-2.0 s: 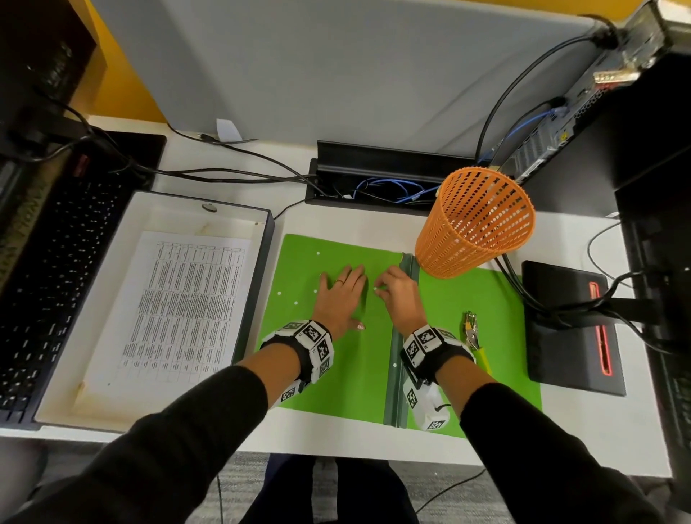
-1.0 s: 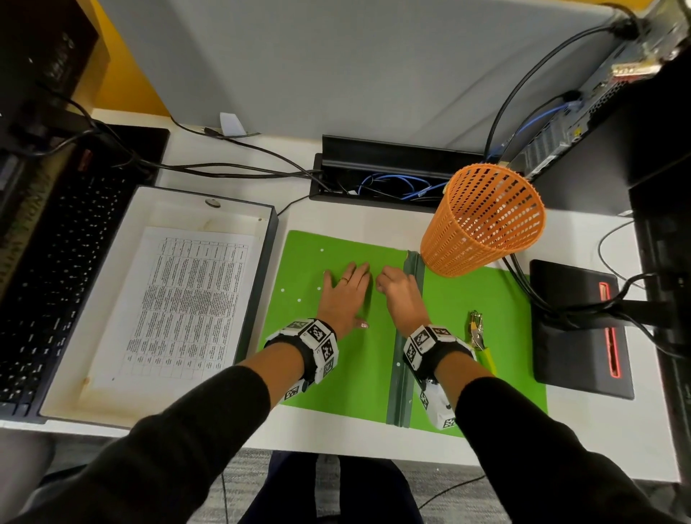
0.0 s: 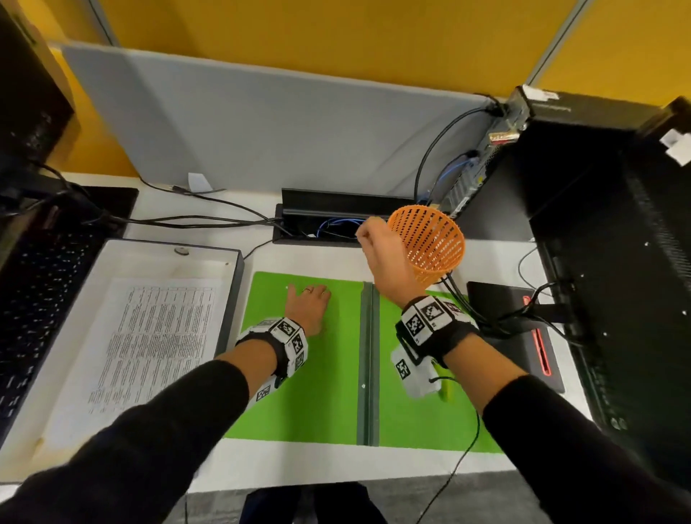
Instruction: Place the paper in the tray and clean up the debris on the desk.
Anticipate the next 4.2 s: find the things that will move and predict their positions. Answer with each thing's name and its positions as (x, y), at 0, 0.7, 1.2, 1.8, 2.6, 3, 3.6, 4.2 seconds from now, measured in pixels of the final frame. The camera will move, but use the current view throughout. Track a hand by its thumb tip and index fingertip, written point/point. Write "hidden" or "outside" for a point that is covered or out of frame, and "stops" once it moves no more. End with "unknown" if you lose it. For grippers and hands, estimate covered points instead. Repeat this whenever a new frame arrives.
left hand: (325, 324)/(329, 288) (326, 350)/(330, 309) (337, 379)/(347, 324) (345, 394)/(349, 327) (346, 397)/(350, 327) (346, 397)/(350, 328) (343, 379)/(351, 326) (343, 372)/(351, 324)
right hand: (364, 236)/(359, 239) (428, 226)/(424, 225) (365, 335)/(366, 337) (367, 388)/(366, 388) (368, 384)/(367, 382) (374, 383)/(371, 377) (397, 241)/(390, 243) (441, 225)/(430, 226)

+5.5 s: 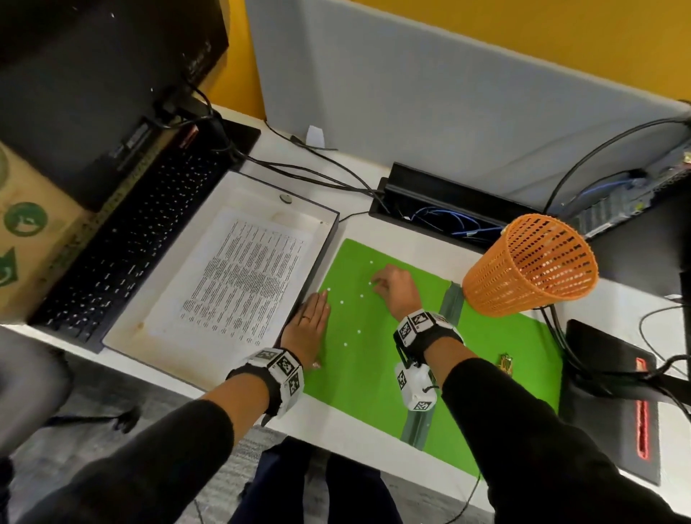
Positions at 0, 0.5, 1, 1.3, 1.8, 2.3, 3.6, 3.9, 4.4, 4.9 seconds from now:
left hand: (322, 361)/(326, 297) (319, 361)/(325, 296) (318, 362)/(327, 296) (319, 363)/(327, 297) (318, 362)/(327, 296) (318, 363)/(327, 296) (386, 352)/(406, 312) (386, 351)/(407, 312) (386, 363)/(404, 309) (346, 363)/(345, 285)
right hand: (377, 287)/(372, 282) (373, 280)/(372, 284) (377, 285)/(374, 286) (375, 286)/(373, 284) (378, 282)/(375, 286) (388, 284)/(376, 274) (563, 260)/(555, 253) (559, 257)/(555, 254) (536, 210)/(538, 220) (394, 265)/(384, 261)

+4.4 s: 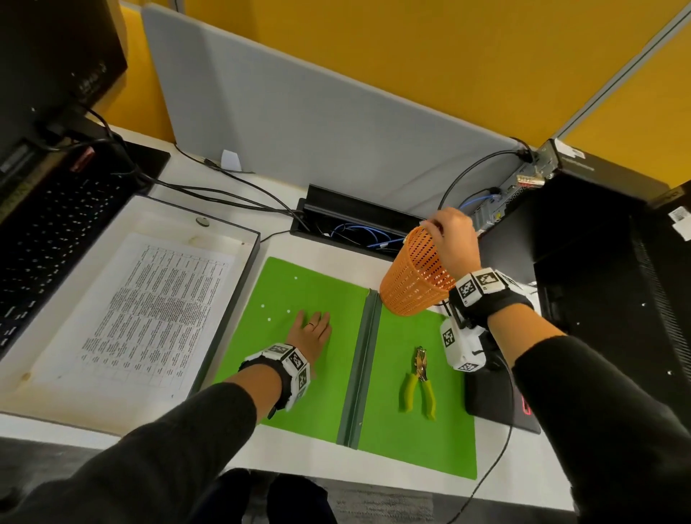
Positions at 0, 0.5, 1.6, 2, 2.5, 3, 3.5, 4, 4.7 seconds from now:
left hand: (317, 372)/(330, 319) (278, 379)/(271, 302) (256, 347)/(271, 302) (254, 349)/(271, 303) (254, 350)/(271, 303) (272, 339)/(285, 298) (335, 374)/(350, 324) (334, 367)/(351, 322) (265, 400)/(254, 322)
right hand: (425, 222)/(428, 230) (317, 278)/(307, 276) (300, 275)/(300, 278) (310, 280)/(298, 277) (316, 275)/(308, 270) (331, 251)/(320, 251) (432, 243)/(425, 241) (444, 242)/(439, 246) (310, 310)/(301, 304)

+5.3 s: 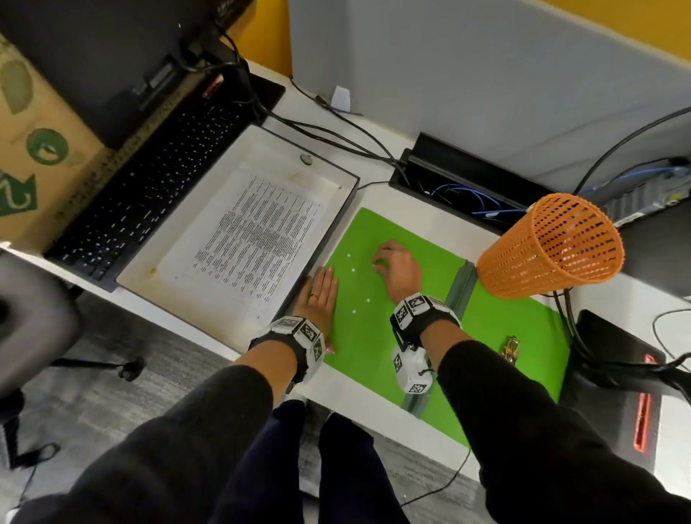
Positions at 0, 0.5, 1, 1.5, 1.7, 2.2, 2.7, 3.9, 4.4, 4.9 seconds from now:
left hand: (335, 347)/(331, 273) (335, 346)/(331, 273) (334, 347)/(331, 273) (334, 338)/(335, 273) (341, 312)/(337, 273) (363, 301)/(332, 268) (362, 304)/(337, 269) (345, 338)/(334, 274) stops
right hand: (375, 265)/(373, 262) (376, 265)/(375, 267) (387, 270)/(374, 259) (424, 251)/(402, 232) (483, 211)/(464, 199) (603, 217)/(597, 210) (596, 224)/(596, 214) (372, 305)/(372, 301) (369, 303)/(369, 305) (382, 303)/(367, 293)

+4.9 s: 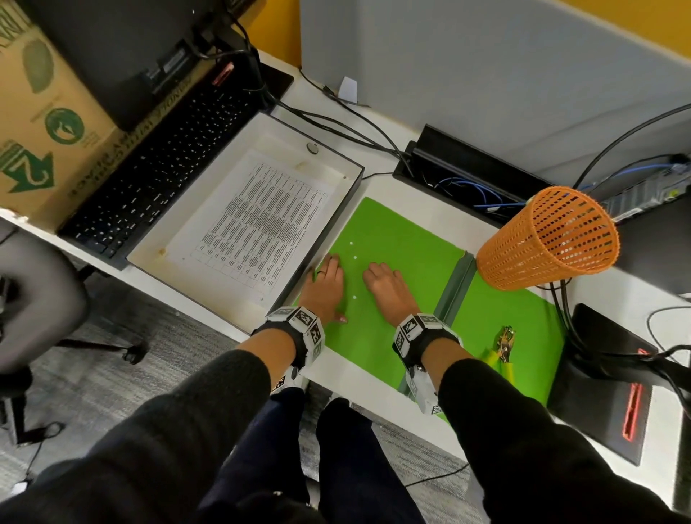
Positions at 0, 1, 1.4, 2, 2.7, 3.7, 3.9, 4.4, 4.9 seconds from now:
left hand: (345, 320)/(337, 262) (357, 296)/(358, 289) (355, 295)/(357, 291) (352, 290)/(351, 284) (528, 191)/(529, 192) (519, 214)/(504, 215) (411, 249)/(410, 235) (338, 274)/(339, 247) (344, 274)/(338, 250)
right hand: (382, 290)/(368, 280) (400, 291)/(384, 281) (399, 292)/(383, 282) (401, 291)/(386, 278) (569, 202)/(567, 193) (560, 182)/(565, 190) (453, 192)/(449, 196) (356, 246)/(353, 242) (355, 243)/(355, 247)

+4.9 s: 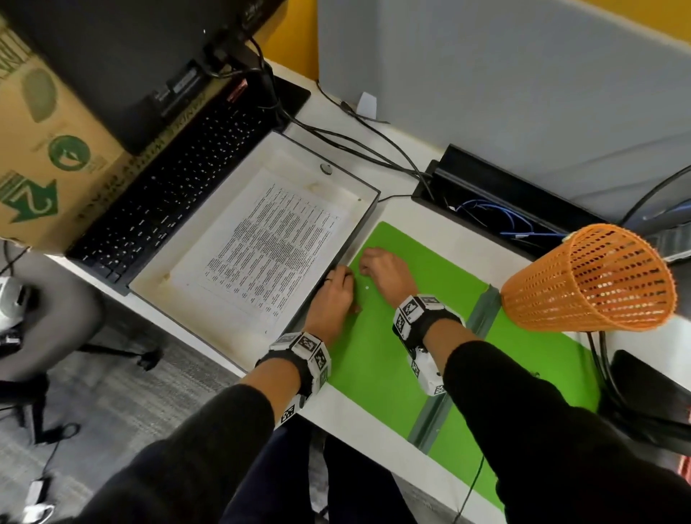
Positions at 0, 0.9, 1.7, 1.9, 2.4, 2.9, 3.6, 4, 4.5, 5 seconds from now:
left hand: (354, 305)/(349, 279) (360, 291)/(361, 282) (358, 293)/(362, 293) (355, 289)/(362, 288) (353, 290)/(362, 287) (359, 288)/(361, 290) (354, 290)/(362, 285) (361, 289)/(367, 283) (368, 286)/(364, 286) (364, 279)/(362, 281)
right hand: (367, 273)/(367, 277) (423, 288)/(404, 270) (436, 306)/(415, 285) (432, 303)/(416, 278) (435, 297)/(419, 270) (433, 296)/(420, 270) (435, 309)/(414, 280) stops

